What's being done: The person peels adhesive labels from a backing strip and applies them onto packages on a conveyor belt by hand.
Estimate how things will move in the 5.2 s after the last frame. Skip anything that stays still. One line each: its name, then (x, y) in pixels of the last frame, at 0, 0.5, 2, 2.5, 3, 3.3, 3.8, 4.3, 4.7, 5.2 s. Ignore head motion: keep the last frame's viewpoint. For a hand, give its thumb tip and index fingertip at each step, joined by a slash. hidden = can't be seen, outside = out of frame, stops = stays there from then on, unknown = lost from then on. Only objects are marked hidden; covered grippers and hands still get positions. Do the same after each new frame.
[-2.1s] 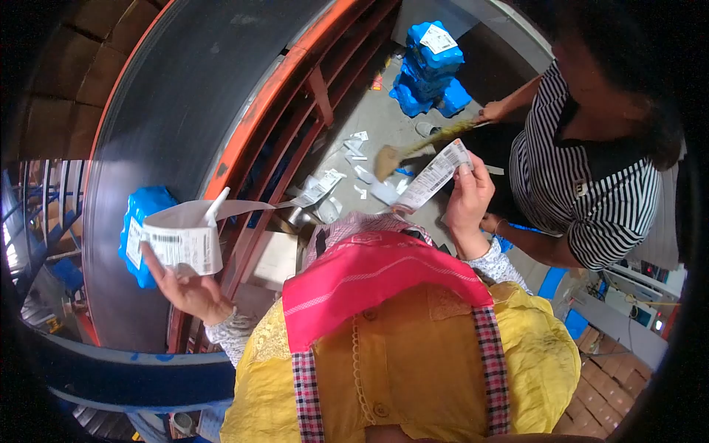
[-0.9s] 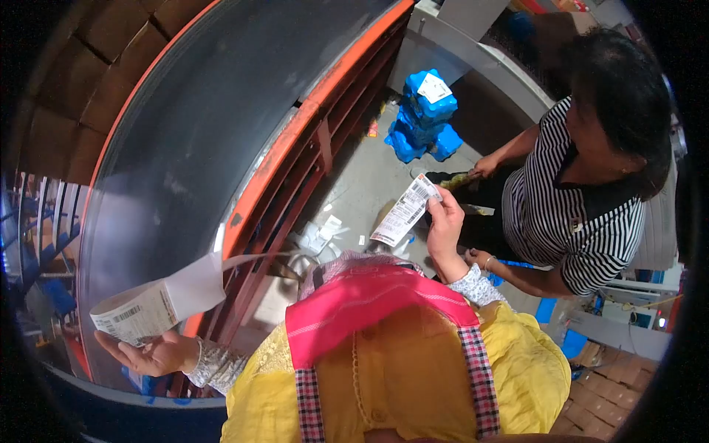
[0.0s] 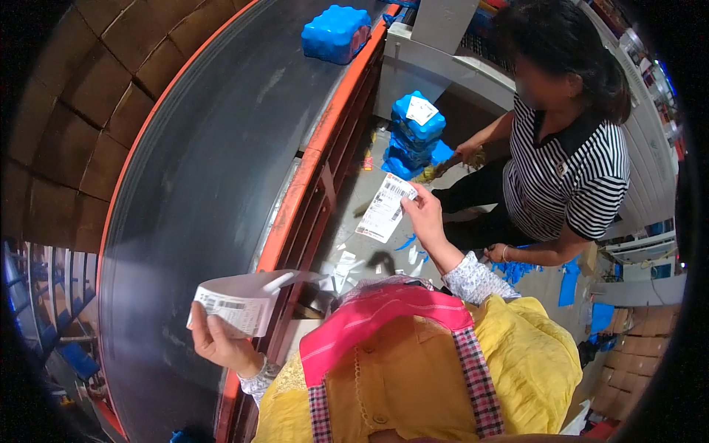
label backing strip: (235, 306) (250, 260) (324, 275) (304, 292) (207, 339) (176, 264) (189, 221) (234, 122) (295, 108) (285, 112)
white shipping label: (387, 207) (307, 88) (184, 295) (184, 295) (184, 295) (184, 295) (184, 295) hidden hidden hidden
white shipping label: hidden hidden (322, 224) (399, 234) (441, 186) (413, 163) (392, 123) (365, 53) (329, 27) (310, 43)
left hand: (209, 317)/(195, 300) (232, 259)/(228, 245) (315, 266)/(310, 251) (271, 307)/(263, 299) (155, 346)/(128, 324) (140, 244)/(115, 237) (155, 213)/(138, 215) (206, 110)/(187, 115) (280, 107)/(270, 108) (276, 113)/(268, 112)
right hand: (403, 200)/(402, 187) (325, 92)/(330, 81) (325, 251)/(317, 247) (413, 227)/(408, 223) (459, 182)/(456, 177) (433, 160)/(430, 156) (410, 121)/(408, 117) (373, 59)/(371, 57) (335, 28)/(341, 21) (293, 67)/(299, 49)

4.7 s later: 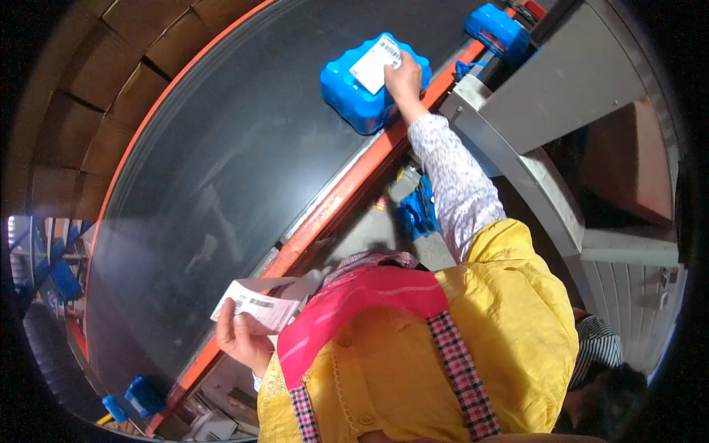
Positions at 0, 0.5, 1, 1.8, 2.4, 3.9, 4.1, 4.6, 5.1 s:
label backing strip: (257, 307) (249, 288) (279, 276) (343, 235) (520, 7) (356, 162) (358, 142) (359, 153) (425, 220)
white shipping label: (377, 63) (326, 107) (274, 158) (274, 158) (274, 158) hidden hidden hidden hidden
white shipping label: hidden hidden (253, 261) (375, 54) hidden (400, 67) (431, 38) (425, 37) (457, 64)
left hand: (235, 317)/(226, 301) (236, 292)/(229, 277) (265, 270)/(258, 247) (337, 275)/(267, 306) (541, 50)/(551, 30) (374, 202)/(366, 178) (368, 178)/(360, 159) (386, 181)/(377, 158) (481, 185)/(473, 136)
right hand: (387, 66)/(401, 52) (295, 133)/(314, 98) (267, 256)/(253, 254) (380, 34)/(370, 34) (438, 31)/(428, 27) (412, 57)/(410, 52) (442, 34)/(447, 30) (419, 37)/(432, 21) (472, 176)/(455, 159)

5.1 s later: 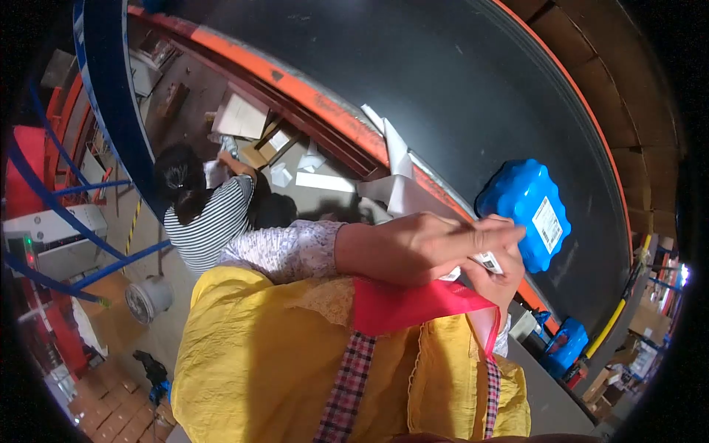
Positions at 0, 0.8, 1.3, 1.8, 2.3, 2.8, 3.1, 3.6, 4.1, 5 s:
label backing strip: (410, 197) (376, 367) (464, 436) (496, 389) (540, 363) (550, 434) (583, 442) (516, 337) (512, 340) (496, 348)
white shipping label: (485, 260) outside outside (552, 393) (546, 377) (555, 401) (539, 412) (589, 369) (597, 354) (547, 268)
left hand: (455, 262)/(514, 224) (252, 327)/(253, 285) outside (469, 410)/(494, 402) (525, 376)/(546, 358) outside/(582, 440) unknown
right hand: (455, 260)/(471, 236) outside/(583, 428) (550, 417)/(558, 409) (544, 374)/(548, 366) (552, 355)/(552, 351) (541, 390)/(544, 387) (531, 396)/(535, 392) (581, 366)/(581, 370) (584, 347)/(600, 352) (532, 298)/(541, 280)

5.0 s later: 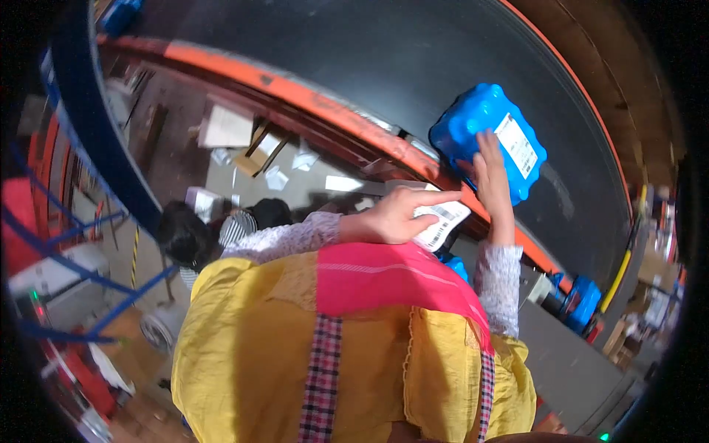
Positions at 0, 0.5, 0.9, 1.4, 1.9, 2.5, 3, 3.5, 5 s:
label backing strip: (438, 219) (422, 253) (424, 202) (473, 263) (476, 336) (447, 289) (432, 225) (439, 205) (483, 270)
white shipping label: hidden (431, 234) (542, 267) (530, 246) (525, 241) (516, 235) (530, 245) (585, 248) (574, 216)
left hand: (433, 219)/(458, 192) (438, 239)/(438, 238) (390, 170)/(393, 154) (429, 320)/(457, 302) (432, 356)/(444, 349) (405, 318)/(414, 309) (414, 249)/(419, 240) (428, 203)/(441, 160) (489, 292)/(485, 284)
right hand: (475, 157)/(483, 137) (450, 243)/(453, 231) (544, 274)/(549, 264) (534, 261)/(539, 254) (543, 249)/(545, 240) (530, 245)/(533, 236) (523, 248)/(526, 241) (582, 257)/(588, 263) (529, 314)/(536, 308)

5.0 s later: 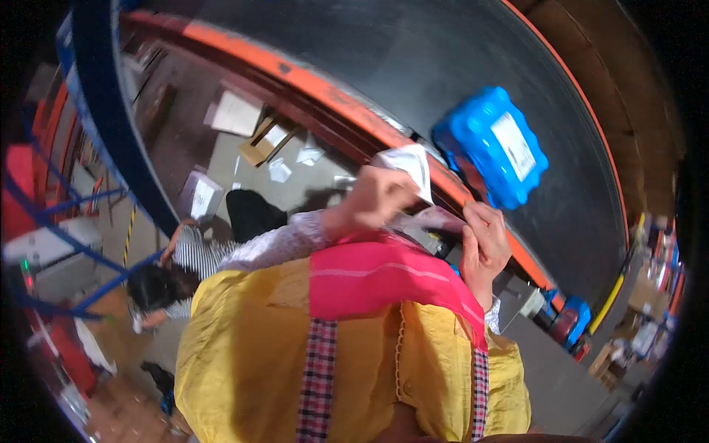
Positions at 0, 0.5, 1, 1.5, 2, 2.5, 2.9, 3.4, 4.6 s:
label backing strip: (404, 172) (482, 250) (532, 219) (524, 252) (530, 268) (530, 263) (539, 268) (530, 287) (532, 266)
white shipping label: (434, 220) (588, 303) (579, 292) (579, 297) (573, 293) (576, 291) (574, 282) (557, 273) (596, 276)
left hand: (415, 197)/(412, 192) (479, 259)/(490, 209) (529, 241)/(546, 231) (519, 259)/(520, 240) (526, 274)/(524, 260) (525, 270)/(524, 259) (527, 280)/(537, 277) (527, 306)/(534, 294) (527, 276)/(526, 266)
right hand: (466, 222)/(469, 207) (565, 290)/(569, 283) (559, 293)/(560, 288) (554, 293)/(556, 290) (552, 288)/(554, 284) (554, 288)/(556, 284) (551, 290)/(552, 286) (552, 279)/(554, 274) (583, 274)/(586, 280)

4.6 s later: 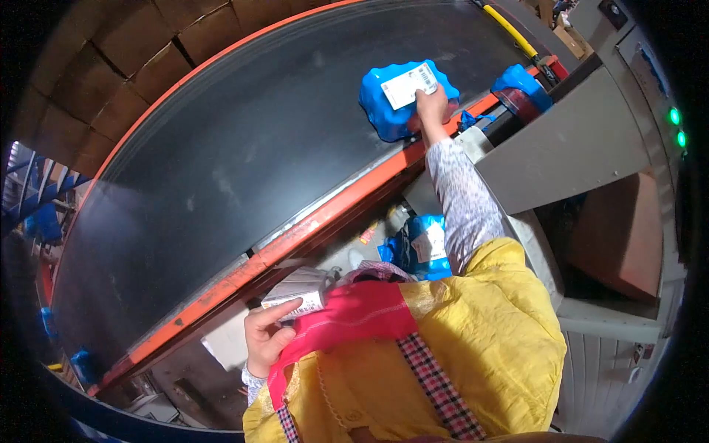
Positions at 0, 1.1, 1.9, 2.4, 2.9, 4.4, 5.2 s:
label backing strip: (295, 297) (268, 310) (229, 302) (249, 304) (189, 318) (284, 275) (292, 274)
white shipping label: (409, 85) (153, 280) (153, 280) (153, 280) (153, 280) hidden hidden
white shipping label: hidden hidden (290, 259) (341, 199) (356, 185) (360, 181) (368, 176)
left hand: (294, 332)/(296, 302) (273, 313)/(250, 286) (214, 327)/(213, 319) (238, 316)/(227, 302) (178, 354)/(144, 336) (278, 298)/(281, 275) (285, 300)/(285, 272)
right hand: (419, 90)/(431, 83) (286, 244)/(274, 220) (294, 239)/(286, 225) (365, 191)/(365, 173) (372, 177)/(372, 165) (377, 175)/(377, 165) (386, 172)/(385, 161)

